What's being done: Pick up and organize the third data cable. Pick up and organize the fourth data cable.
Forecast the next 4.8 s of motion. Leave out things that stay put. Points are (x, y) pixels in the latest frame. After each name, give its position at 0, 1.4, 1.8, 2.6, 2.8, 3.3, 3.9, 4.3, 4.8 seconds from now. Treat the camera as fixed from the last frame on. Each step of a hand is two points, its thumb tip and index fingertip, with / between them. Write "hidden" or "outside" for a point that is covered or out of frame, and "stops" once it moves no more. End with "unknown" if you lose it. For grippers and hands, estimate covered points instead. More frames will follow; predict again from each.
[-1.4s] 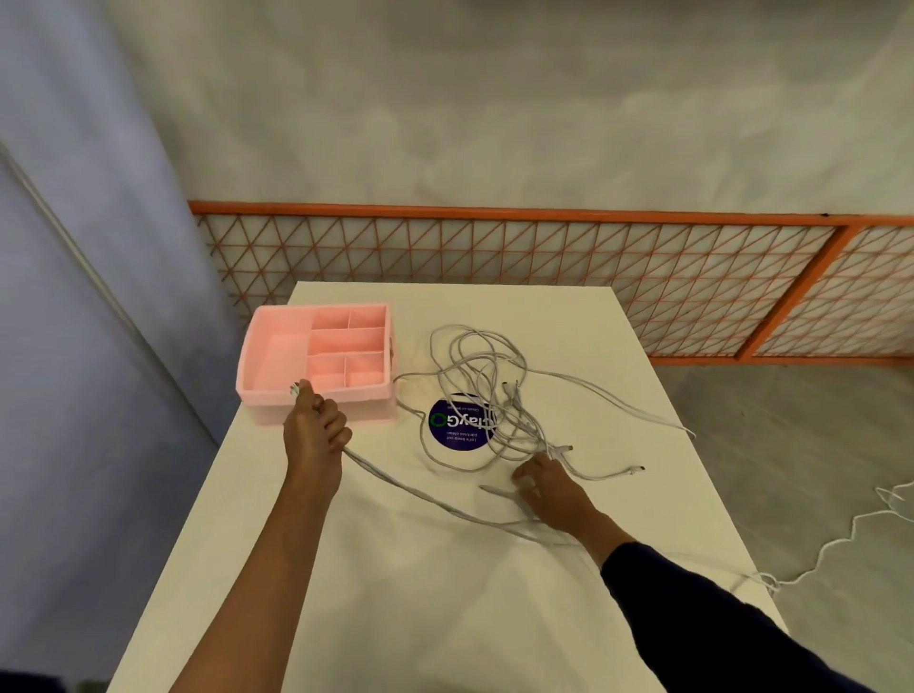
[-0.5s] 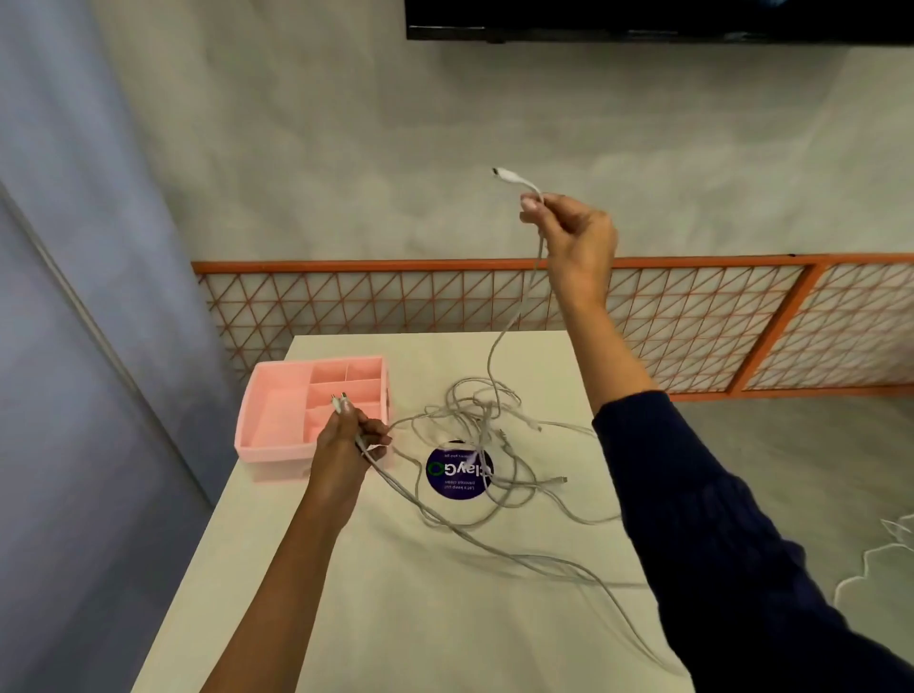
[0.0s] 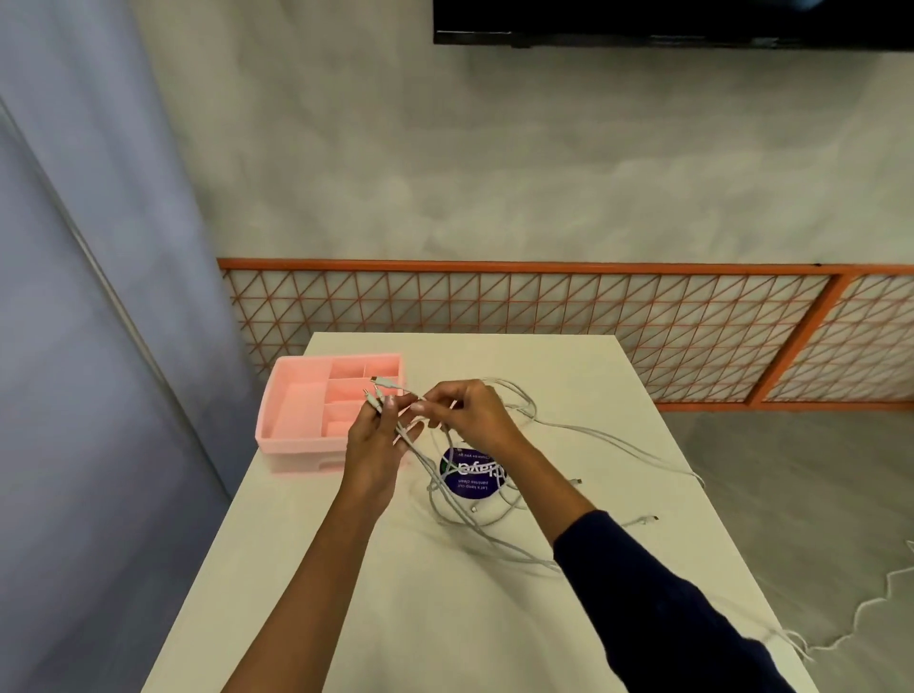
bunch of grey-white data cables: (464, 517) (420, 517) (421, 519) (437, 548) (438, 537) (434, 527) (435, 518) (433, 518) (427, 503)
grey-white data cable: (443, 426) (527, 393) (534, 322) (463, 416) (474, 413) (488, 403) (490, 372) (495, 355) (489, 368)
left hand: (393, 395)/(409, 393) (278, 425)/(296, 427) (278, 423)/(295, 425) (445, 444)/(414, 427) (434, 437)/(401, 418) (399, 423)/(370, 410) (382, 414)/(361, 404) (378, 413)/(363, 403) (353, 396)/(339, 398)
right hand: (413, 408)/(416, 413) (579, 347)/(567, 350) (564, 298)/(550, 305) (449, 421)/(448, 412) (482, 415)/(485, 415) (540, 400)/(538, 404) (531, 368)/(536, 383) (532, 335)/(518, 384) (524, 354)/(523, 392)

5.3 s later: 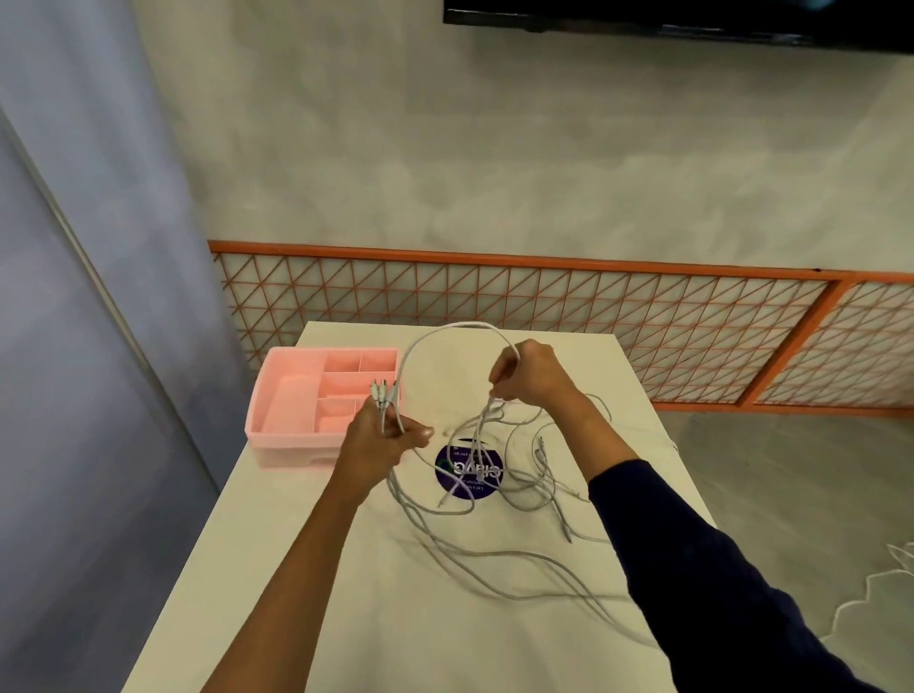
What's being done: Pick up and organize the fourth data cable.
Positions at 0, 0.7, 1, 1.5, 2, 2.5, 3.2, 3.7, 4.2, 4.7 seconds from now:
bunch of grey-white data cables: (433, 540) (445, 532) (447, 529) (442, 527) (437, 531) (437, 540) (432, 536) (436, 530) (416, 470) (422, 484)
grey-white data cable: (478, 326) (437, 313) (439, 317) (469, 327) (486, 282) (465, 332) (543, 353) (587, 476) (416, 470) (422, 484)
left hand: (428, 437)/(403, 424) (447, 410)/(420, 401) (450, 405)/(425, 406) (445, 410)/(418, 398) (436, 416)/(411, 409) (467, 431)/(432, 422) (396, 392)/(359, 405) (346, 379)/(357, 408) (346, 358)/(363, 387) (245, 373)/(261, 398)
right hand: (500, 395)/(498, 385) (449, 364)/(463, 379) (451, 433)/(443, 424) (449, 427)/(456, 421) (492, 312)/(494, 321) (485, 311)/(487, 317) (635, 379)/(615, 372) (609, 467)/(620, 470) (383, 464)/(409, 493) (539, 526)/(544, 542)

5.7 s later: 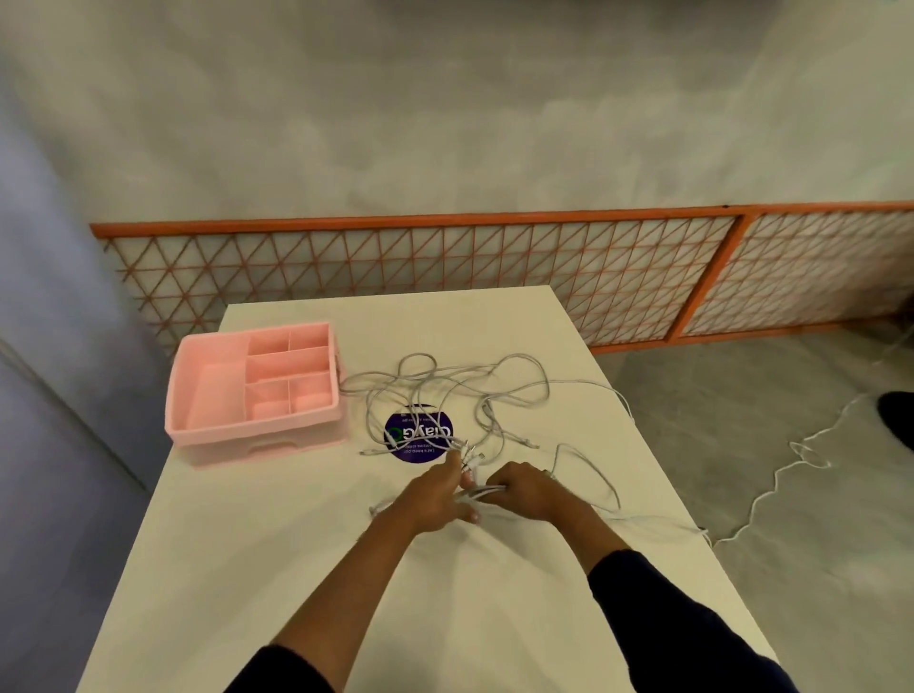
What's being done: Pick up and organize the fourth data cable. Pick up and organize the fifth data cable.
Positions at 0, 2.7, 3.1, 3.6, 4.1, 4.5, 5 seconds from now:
bunch of grey-white data cables: (464, 496) (518, 490) (496, 475) (435, 496) (406, 476) (378, 484) (378, 478)
left hand: (483, 518)/(465, 462) (506, 484)/(483, 473) (487, 472)/(468, 450) (379, 372)/(393, 410) (223, 382)/(241, 404) (296, 362)/(300, 395) (254, 342)/(271, 375)
right hand: (475, 495)/(493, 512) (628, 461)/(638, 459) (497, 463)/(525, 494) (538, 474)/(549, 492) (561, 488)/(568, 508) (361, 518)/(364, 478) (408, 500)/(427, 532)

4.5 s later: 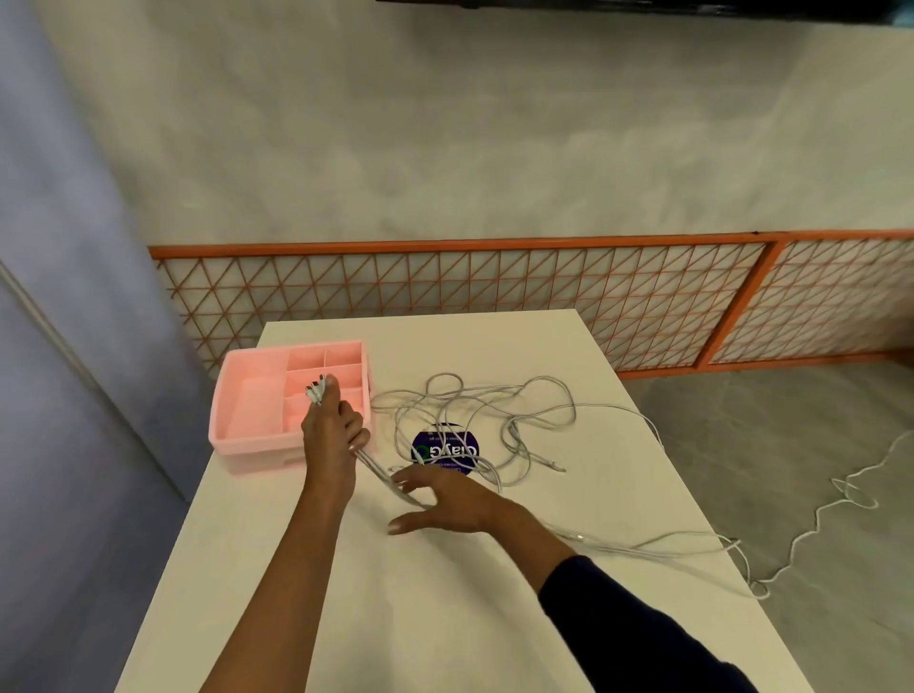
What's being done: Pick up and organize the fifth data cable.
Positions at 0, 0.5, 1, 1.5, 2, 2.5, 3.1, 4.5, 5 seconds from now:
bunch of grey-white data cables: (407, 497) (407, 491) (427, 529) (435, 530) (442, 527) (443, 506) (444, 511) (432, 498) (429, 515)
grey-white data cable: hidden (501, 493) (501, 493) (502, 498) (507, 435) (478, 344) (429, 423) (471, 447) (537, 406)
left hand: (334, 377)/(336, 408) (297, 357)/(312, 388) (316, 392)/(327, 426) (311, 402)/(327, 432) (331, 391)/(343, 423) (355, 372)/(369, 394) (384, 375)/(397, 366) (287, 382)/(307, 393) (281, 386)/(306, 391)
right hand: (390, 530)/(392, 492) (434, 515)/(452, 549) (470, 572)/(503, 568) (570, 529)/(566, 517) (509, 401)/(515, 401) (501, 206)/(516, 208) (400, 390)/(403, 388) (482, 448)/(483, 452) (540, 349)/(529, 365)

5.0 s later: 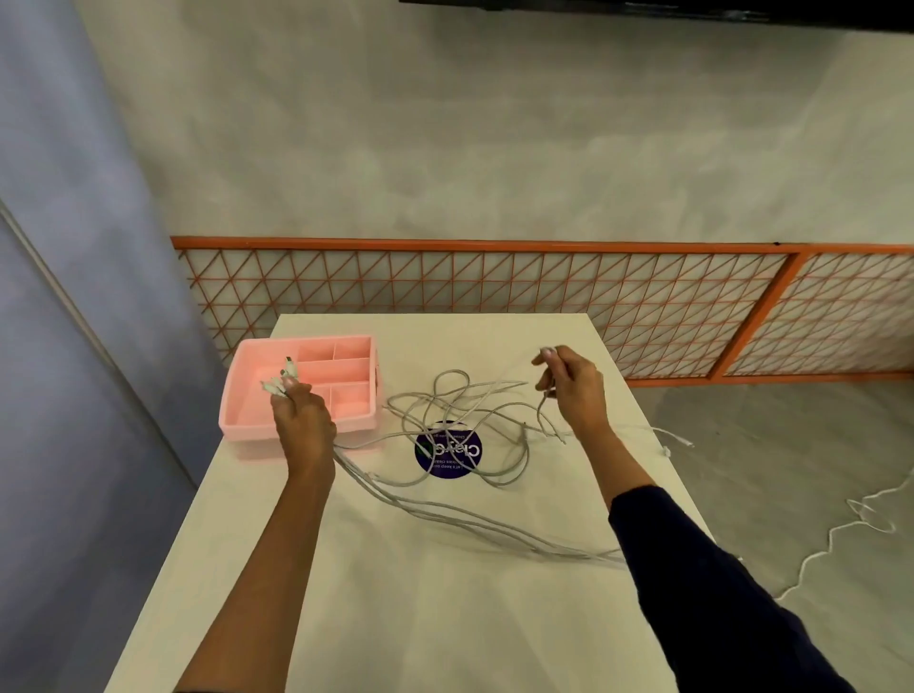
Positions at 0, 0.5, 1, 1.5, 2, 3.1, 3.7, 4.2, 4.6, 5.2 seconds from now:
bunch of grey-white data cables: (428, 510) (432, 522) (435, 511) (443, 511) (441, 510) (459, 507) (449, 478) (429, 452) (436, 456) (467, 472)
grey-white data cable: (540, 407) (449, 360) (477, 383) (504, 324) (522, 373) (610, 517) (511, 500) hidden hidden hidden
left hand: (290, 375)/(314, 382) (415, 364)/(427, 403) (388, 375)/(365, 381) (388, 381)/(365, 386) (382, 378)/(367, 383) (361, 367)/(372, 384) (395, 344)/(404, 372) (356, 346)/(370, 373) (307, 345)/(324, 369) (284, 375)/(302, 390)
right hand: (546, 351)/(535, 367) (445, 358)/(444, 361) (515, 410)/(517, 420) (549, 338)/(540, 367) (584, 383)/(570, 402) (705, 492)/(736, 487) (418, 462)/(416, 437) (408, 457)/(433, 470) (479, 486)/(487, 506) (612, 494)/(615, 523)

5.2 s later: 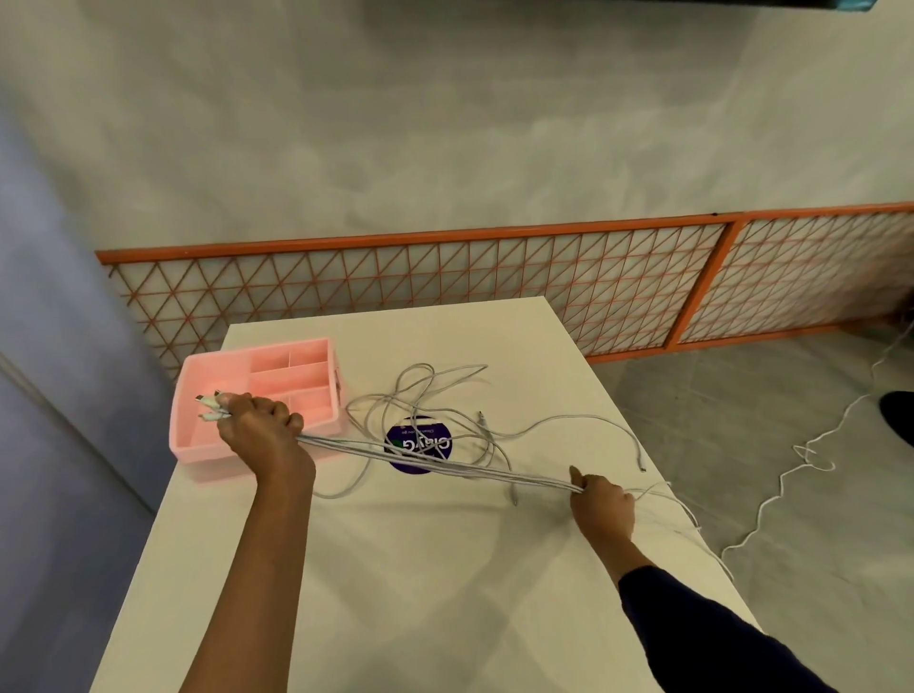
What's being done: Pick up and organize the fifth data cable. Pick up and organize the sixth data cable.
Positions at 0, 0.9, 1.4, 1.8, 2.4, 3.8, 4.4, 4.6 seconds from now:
bunch of grey-white data cables: (436, 466) (485, 441) (422, 491) (379, 515) (356, 526) (339, 523) (332, 524) (326, 523)
grey-white data cable: (486, 446) (486, 446) (486, 446) (486, 446) (477, 438) (303, 430) (343, 464) (378, 448)
left hand: (231, 389)/(252, 403) (252, 386)/(273, 402) (195, 402)/(220, 411) (101, 425)/(131, 429) (108, 412)/(144, 415) (251, 368)/(254, 345) (207, 361)/(230, 381) (151, 357)/(180, 382)
right hand: (578, 470)/(585, 497) (709, 437)/(705, 425) (601, 504)/(607, 514) (533, 523)/(547, 522) (455, 494)/(487, 507) (267, 376)/(272, 369) (326, 479)/(315, 465) (398, 444)/(401, 440)

